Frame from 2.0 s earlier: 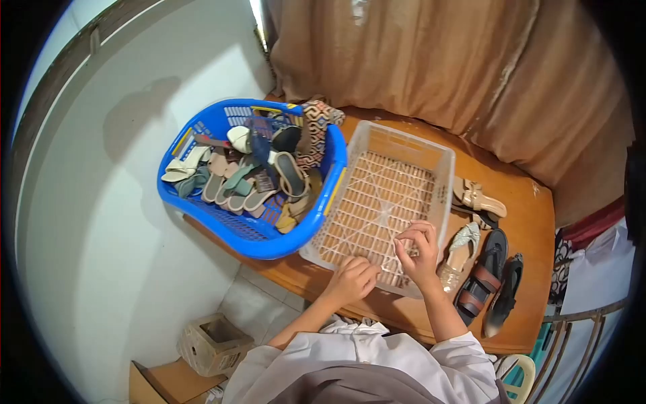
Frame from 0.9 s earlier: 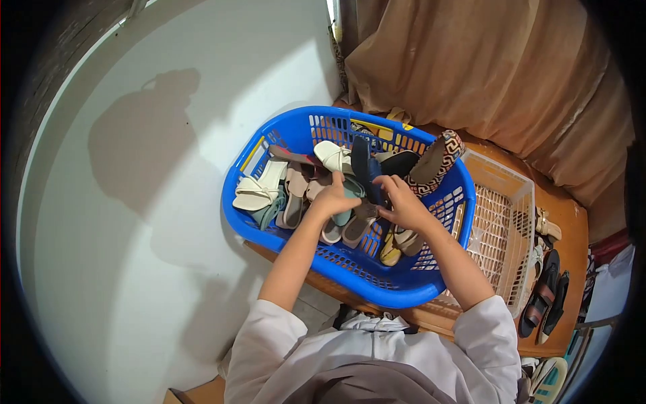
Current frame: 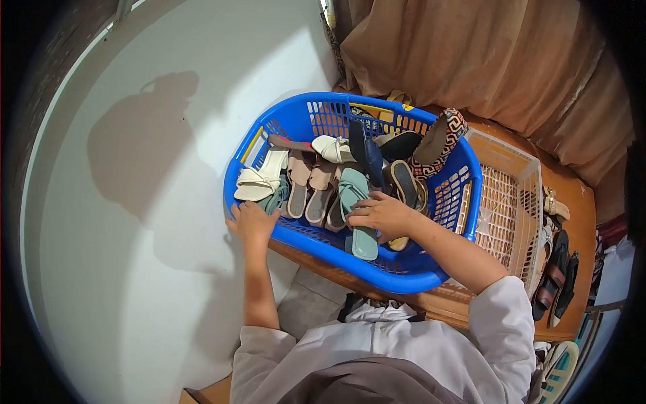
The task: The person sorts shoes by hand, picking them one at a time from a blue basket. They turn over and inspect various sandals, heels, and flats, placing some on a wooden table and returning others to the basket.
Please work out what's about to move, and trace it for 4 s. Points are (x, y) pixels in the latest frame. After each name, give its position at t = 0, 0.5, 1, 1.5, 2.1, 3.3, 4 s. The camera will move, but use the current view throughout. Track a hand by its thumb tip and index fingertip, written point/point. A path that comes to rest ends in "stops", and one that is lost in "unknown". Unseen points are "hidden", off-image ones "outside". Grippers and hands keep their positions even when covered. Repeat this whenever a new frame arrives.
mint green heeled sandal: (357, 212) (361, 203) (388, 166) (399, 164) (402, 172) (382, 183) (385, 192)
mint green heeled sandal: (273, 200) (268, 193) (344, 210) (373, 219) (372, 218) (365, 196) (357, 192)
left hand: (277, 216)/(251, 209) (278, 207)/(254, 184) (349, 235)/(351, 198) (362, 202)/(355, 190) (366, 196)/(359, 190) (345, 151)/(354, 160) (346, 157)/(354, 159)
right hand: (381, 240)/(353, 224) (375, 220)/(366, 186) (386, 165)/(395, 150) (394, 159)/(405, 149) (391, 167)/(406, 156) (375, 177)/(388, 163) (379, 203)/(382, 192)

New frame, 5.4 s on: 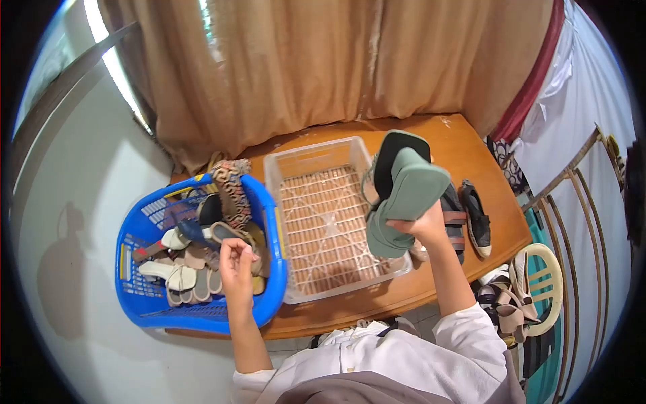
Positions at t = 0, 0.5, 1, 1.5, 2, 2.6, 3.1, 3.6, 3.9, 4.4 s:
mint green heeled sandal: (406, 202) (458, 186) (462, 162) (456, 159) (455, 162) (452, 159) (460, 161) stops
mint green heeled sandal: (392, 162) (446, 208) (452, 174) (450, 172) (448, 172) (447, 169) (456, 169) stops
left hand: (249, 247)/(246, 247) (381, 246)/(379, 246) (374, 245)/(373, 247) (368, 241)/(367, 241) (379, 235)/(378, 234) (372, 243)/(371, 245) (372, 240)/(371, 242) (358, 257)/(357, 258) (293, 283)/(291, 283) (177, 263)/(175, 262)
right hand: (389, 224)/(399, 186) (465, 201)/(466, 180) (468, 165)/(466, 157) (464, 165)/(461, 153) (460, 173)/(460, 156) (455, 162)/(457, 148) (455, 160)/(459, 158) (429, 192)/(434, 190) (385, 208)/(390, 205) (207, 248)/(209, 242)

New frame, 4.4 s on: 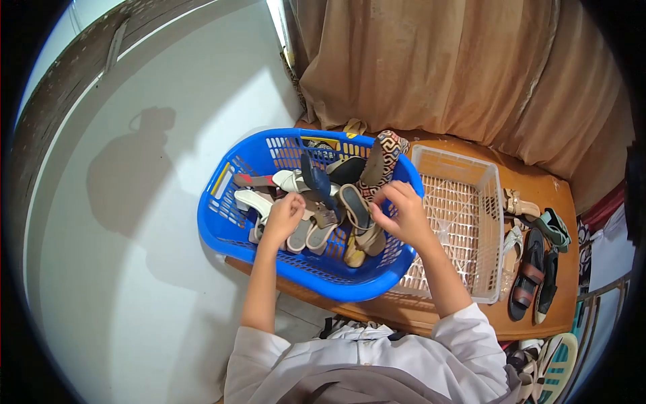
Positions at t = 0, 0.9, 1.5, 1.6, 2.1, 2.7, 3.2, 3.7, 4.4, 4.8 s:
navy sandal with clear heel: (317, 181) (322, 181) (354, 167) (358, 164) (376, 144) (378, 140) (390, 133) (416, 132) stops
beige strappy block-heel sandal: (359, 214) (359, 214) (359, 214) (359, 214) (359, 214) (359, 214) (359, 214) (365, 219) (321, 215) (309, 172)
shoe with red and grey sole: (254, 181) (254, 181) (254, 181) (254, 181) (254, 181) (255, 173) (272, 155) (268, 152) stops
white knotted heeled sandal: (291, 181) (291, 181) (298, 184) (301, 185) stops
left hand: (304, 207)/(301, 204) (320, 219)/(317, 211) (322, 213)/(330, 200) (317, 198)/(319, 188) (273, 187)/(273, 187) (247, 170)/(249, 173) (283, 161)/(268, 150) (342, 211)/(363, 198) (300, 212)/(303, 211) (282, 176)/(286, 178)
right hand: (375, 208)/(380, 204) (349, 193)/(354, 191) (336, 204)/(341, 191) (341, 200)/(351, 182) (359, 181)/(373, 164) (367, 175)/(381, 160) (372, 165)/(390, 152) (386, 155)/(403, 147) stops

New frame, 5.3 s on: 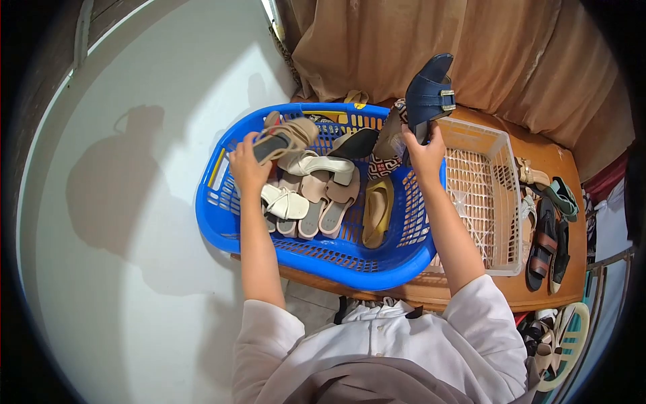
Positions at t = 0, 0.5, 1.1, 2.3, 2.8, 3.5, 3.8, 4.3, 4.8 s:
navy sandal with clear heel: (429, 98) (429, 97) (429, 98) (338, 188) (343, 193) (344, 193) (355, 178) (354, 166) (367, 155)
beige strappy block-heel sandal: (282, 140) (276, 131) (219, 128) (311, 153) (326, 158) (329, 165) (334, 160) (333, 152) (332, 151)
left hand: (266, 160)/(257, 134) (262, 154)/(244, 135) (227, 149)/(232, 144) (304, 147)/(311, 155) (325, 163)/(326, 165) (340, 179)/(342, 169) (338, 171)/(348, 167) (339, 160)/(345, 159) (318, 156)/(347, 152)
right hand: (406, 127)/(420, 120) (405, 128)/(419, 121) (406, 127)/(419, 121) (373, 175)/(359, 154) (365, 172)/(349, 167) (363, 170)/(343, 159) (383, 156)/(371, 127) (350, 170)/(363, 130) (372, 168)/(377, 117)

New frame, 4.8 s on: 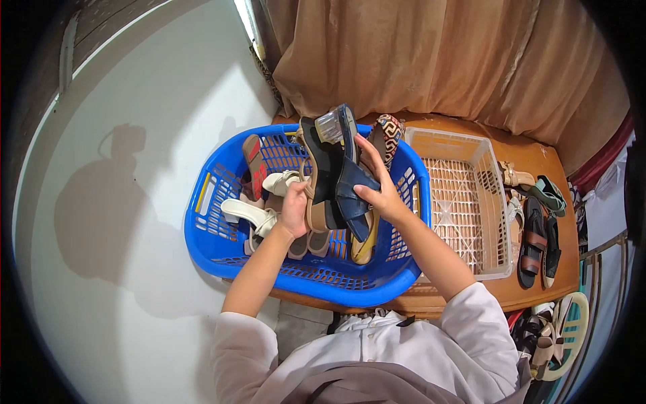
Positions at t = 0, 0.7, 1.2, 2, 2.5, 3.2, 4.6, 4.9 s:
navy sandal with clear heel: (350, 177) (353, 172) (361, 176) (361, 173) (354, 176) (365, 186) (577, 258) (563, 241)
beige strappy block-heel sandal: (316, 174) (321, 171) (334, 169) (333, 166) (323, 164) (345, 168) (565, 265) (553, 256)
left hand: (303, 179)/(330, 173) (324, 199)/(333, 191) (339, 199)/(332, 167) (336, 196)/(329, 165) (328, 191)/(322, 162) (347, 211)/(338, 172) (483, 248)/(487, 245) (496, 262)/(500, 259)
right hand: (356, 190)/(359, 139) (351, 184)/(360, 145) (356, 179)/(361, 151) (357, 182)/(358, 151) (353, 186)/(353, 151) (350, 171)/(367, 156) (573, 269)/(586, 253) (560, 255)/(570, 237)

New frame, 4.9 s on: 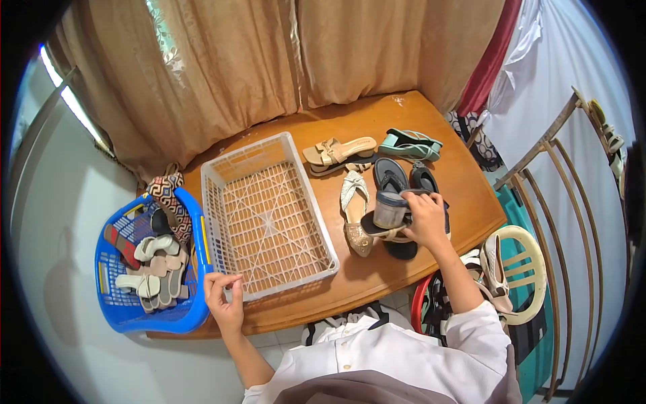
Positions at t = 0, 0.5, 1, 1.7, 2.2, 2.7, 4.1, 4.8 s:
navy sandal with clear heel: (400, 205) (376, 198) (371, 201) (365, 200) (369, 199) (368, 199) (293, 217) (293, 217)
beige strappy block-heel sandal: (389, 230) (374, 223) (373, 222) (373, 220) (373, 222) (374, 221) (301, 248) (301, 248)
left hand: (238, 281)/(237, 278) (222, 288)/(221, 284) (226, 284)/(225, 279) (219, 292)/(219, 288) (222, 301)/(222, 297) (236, 323)/(236, 317) (150, 266)/(150, 261) (162, 235)/(155, 223)
right hand: (406, 222)/(406, 197) (373, 211)/(362, 193) (377, 223)/(361, 192) (391, 222)/(365, 184) (398, 225)/(394, 189) (397, 227)/(399, 193) (168, 274)/(165, 269) (177, 274)/(179, 267)

